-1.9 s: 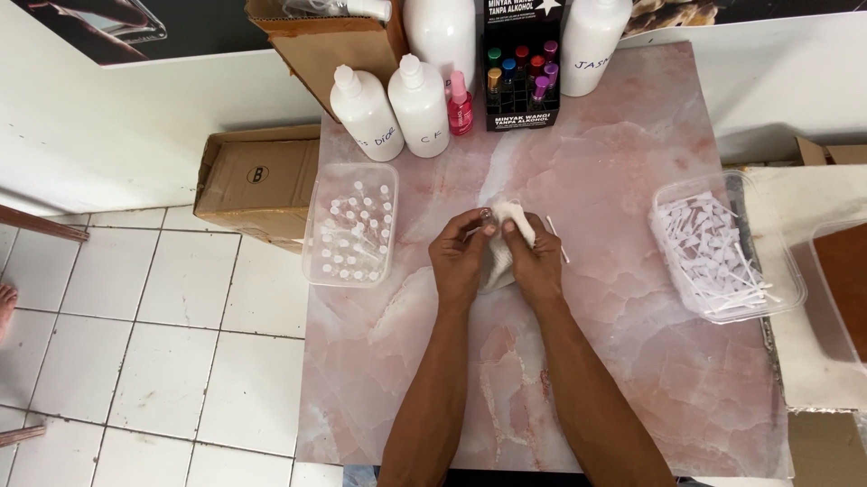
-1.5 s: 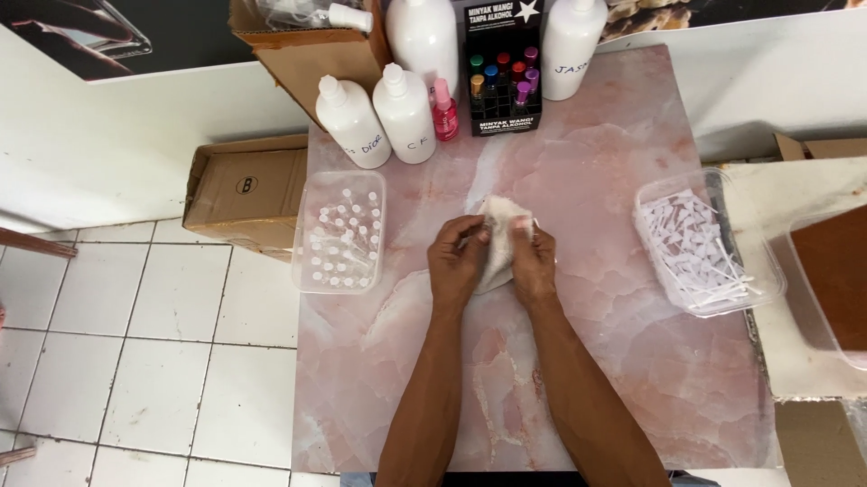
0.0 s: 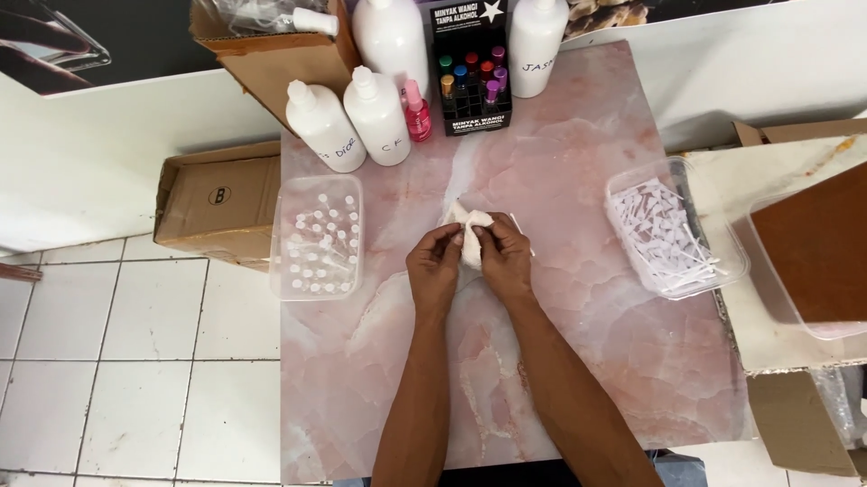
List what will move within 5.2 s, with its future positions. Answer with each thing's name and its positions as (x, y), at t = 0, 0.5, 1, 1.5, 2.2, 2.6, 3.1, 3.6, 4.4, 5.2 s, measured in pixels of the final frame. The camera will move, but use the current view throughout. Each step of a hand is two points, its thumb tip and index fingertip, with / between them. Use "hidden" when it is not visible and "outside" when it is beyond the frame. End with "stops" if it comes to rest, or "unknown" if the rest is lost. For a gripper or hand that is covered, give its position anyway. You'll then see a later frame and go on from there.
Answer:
right hand: (476, 227)/(470, 221) (470, 227)/(464, 223) (473, 229)/(466, 224) (466, 232)/(464, 225) (466, 232)/(464, 224) (454, 243)/(456, 228) (455, 243)/(459, 233) (464, 234)/(463, 227) (485, 225)/(475, 225) (478, 221)/(476, 223)

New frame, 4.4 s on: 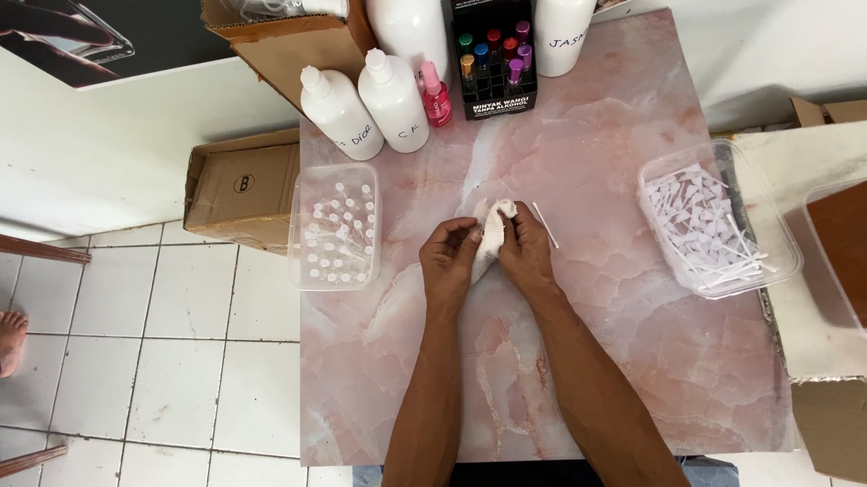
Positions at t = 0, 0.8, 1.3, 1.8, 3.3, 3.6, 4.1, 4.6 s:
white cloth: (492, 235) (497, 232) (486, 234) (472, 234) (486, 226) (483, 234) (483, 236) (485, 242)
small clear glass vial: (474, 227) (479, 237) (468, 226) hidden hidden (466, 224) (460, 223) (460, 243)
left hand: (479, 231)/(474, 219) (490, 239)/(481, 228) (476, 232)/(469, 211) (455, 226)/(461, 216) (470, 229)/(470, 220) (474, 234)/(459, 222) (449, 221)/(460, 212) (477, 239)/(474, 224)
right hand: (505, 217)/(494, 217) (498, 213)/(496, 215) (486, 224)/(480, 222) (472, 235)/(473, 221) (487, 224)/(480, 213) (484, 230)/(475, 214) (492, 228)/(481, 217) (496, 231)/(482, 224)

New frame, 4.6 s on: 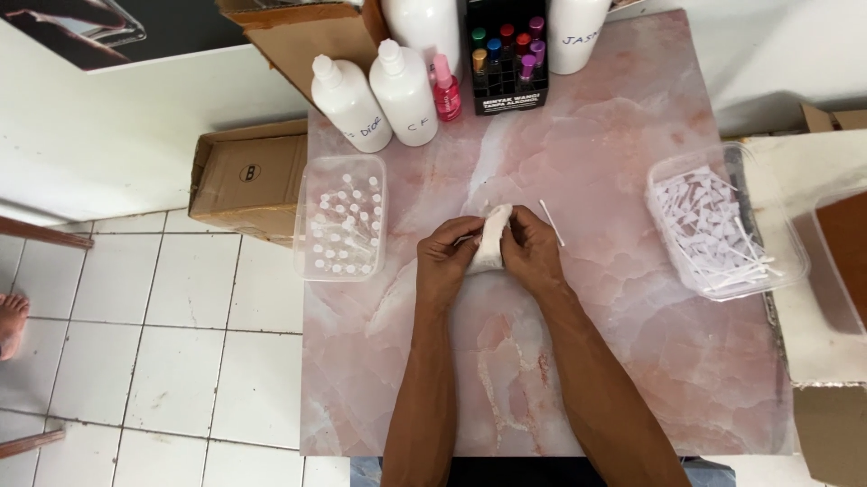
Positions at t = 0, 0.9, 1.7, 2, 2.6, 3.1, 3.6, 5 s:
white cloth: (492, 238) (492, 240) (472, 226) (479, 226) (481, 233) (486, 253) (506, 232) (473, 241)
small clear glass vial: (467, 238) hidden hidden hidden hidden hidden (443, 221) hidden
left hand: (484, 235)/(482, 220) (490, 240)/(486, 219) (469, 226)/(462, 211) (480, 230)/(474, 217) (469, 220)/(473, 223) (469, 224)/(475, 217) (425, 216)/(436, 214) (452, 211)/(459, 220)
right hand: (503, 227)/(490, 220) (500, 225)/(498, 230) (489, 234)/(470, 213) (493, 227)/(476, 221) (482, 231)/(475, 210) (502, 241)/(478, 214) (512, 213)/(520, 215) (469, 236)/(468, 233)

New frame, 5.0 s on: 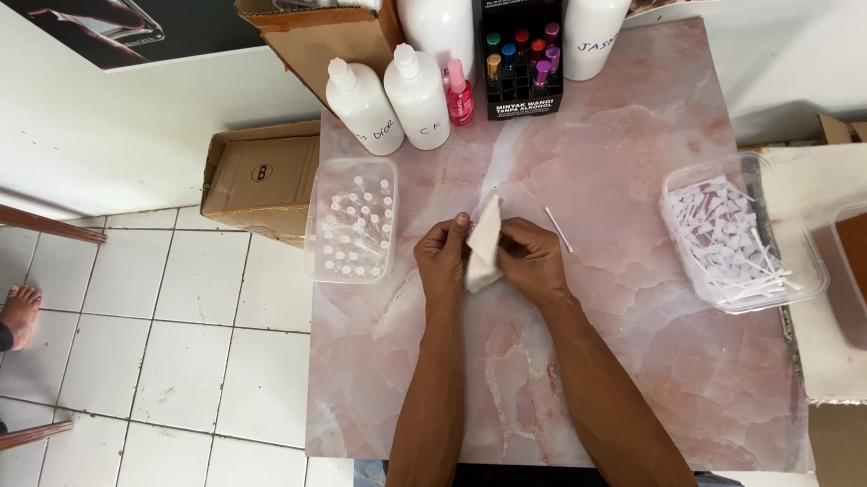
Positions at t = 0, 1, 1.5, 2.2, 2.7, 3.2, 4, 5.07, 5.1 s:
white cloth: (484, 245) (505, 228) (501, 231) (501, 233) (501, 236) (483, 230) (482, 237) (495, 243) (494, 241)
left hand: (463, 214)/(470, 223) (489, 231)/(490, 218) (491, 236)/(484, 216) (487, 227)/(491, 225) (500, 240)/(491, 215) (484, 231)/(475, 215) (470, 225)/(467, 208) (485, 239)/(491, 220) (485, 240)/(490, 220)
right hand: (480, 240)/(479, 236) (505, 225)/(499, 227) (506, 225)/(501, 214) (498, 229)/(496, 216) (507, 221)/(497, 225) (497, 231)/(489, 220) (495, 230)/(492, 223) (512, 213)/(505, 213) (510, 214)/(504, 212)

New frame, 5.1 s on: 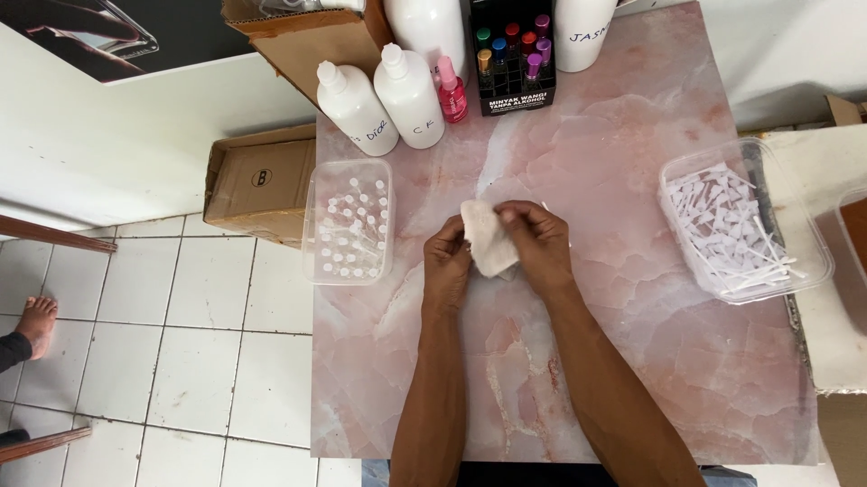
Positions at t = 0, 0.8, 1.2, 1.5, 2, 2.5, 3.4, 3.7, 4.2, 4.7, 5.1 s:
white cloth: (488, 238) (483, 245) (472, 237) (480, 238) (468, 238) (479, 244) stops
white cotton swab: (557, 225) (557, 225) (557, 225) (557, 225) (557, 225) (557, 225) (559, 219) (532, 218) (503, 230) (497, 232) (489, 234)
left hand: (479, 237)/(483, 217) (481, 229)/(474, 216) (482, 229)/(478, 217) (484, 229)/(483, 214) (470, 231)/(462, 218) (457, 235)/(454, 204) (466, 226)/(469, 206) (476, 231)/(468, 201) (479, 232)/(474, 208) (477, 228)/(472, 211) (487, 228)/(467, 204)
right hand: (503, 210)/(497, 208) (490, 223)/(490, 215) (481, 223)/(480, 211) (490, 221)/(490, 211) (474, 234)/(476, 219) (513, 208)/(453, 215) (559, 223)/(563, 218) (533, 215)/(532, 217) (514, 222)/(514, 229) (497, 241)/(487, 231) (500, 237)/(491, 231)

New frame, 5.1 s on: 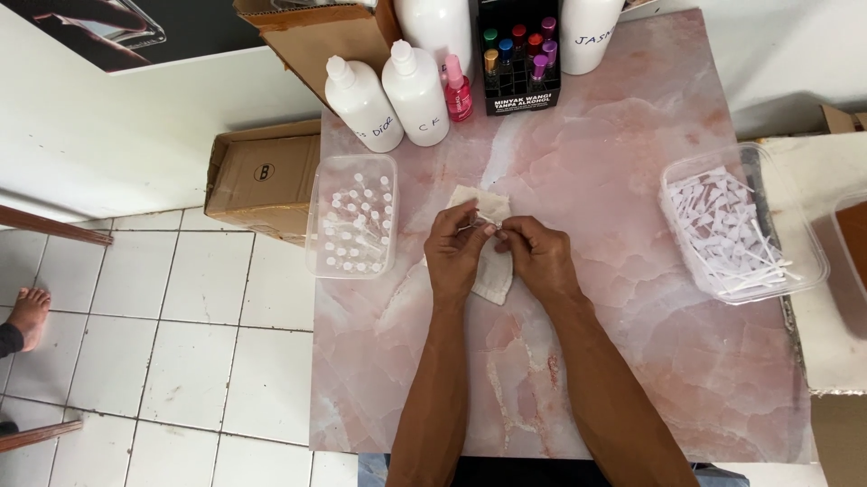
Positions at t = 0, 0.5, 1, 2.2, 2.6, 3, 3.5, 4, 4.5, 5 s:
small clear glass vial: (481, 221) (476, 225) (473, 221) (478, 238) (477, 238) (477, 242) (475, 244) (482, 237) (473, 200) (483, 157)
white cotton swab: (496, 230) (493, 232) (486, 235) (500, 250) (498, 251) (495, 257) (491, 255) (496, 249) (488, 207) (496, 167)
left hand: (493, 224)/(474, 200) (492, 228)/(476, 206) (471, 223)/(467, 201) (480, 241)/(467, 223) (486, 241)/(469, 223) (488, 248)/(471, 229) (485, 253)/(470, 232) (488, 244)/(473, 227) (478, 201)/(465, 186) (489, 160)/(478, 143)
right hand: (506, 234)/(497, 228) (502, 232)/(493, 231) (491, 239)/(486, 225) (498, 243)/(498, 244) (498, 243)/(497, 248) (494, 254)/(497, 253) (500, 250)/(492, 253) (504, 246)/(498, 246) (496, 205)/(492, 206) (499, 169)/(495, 168)

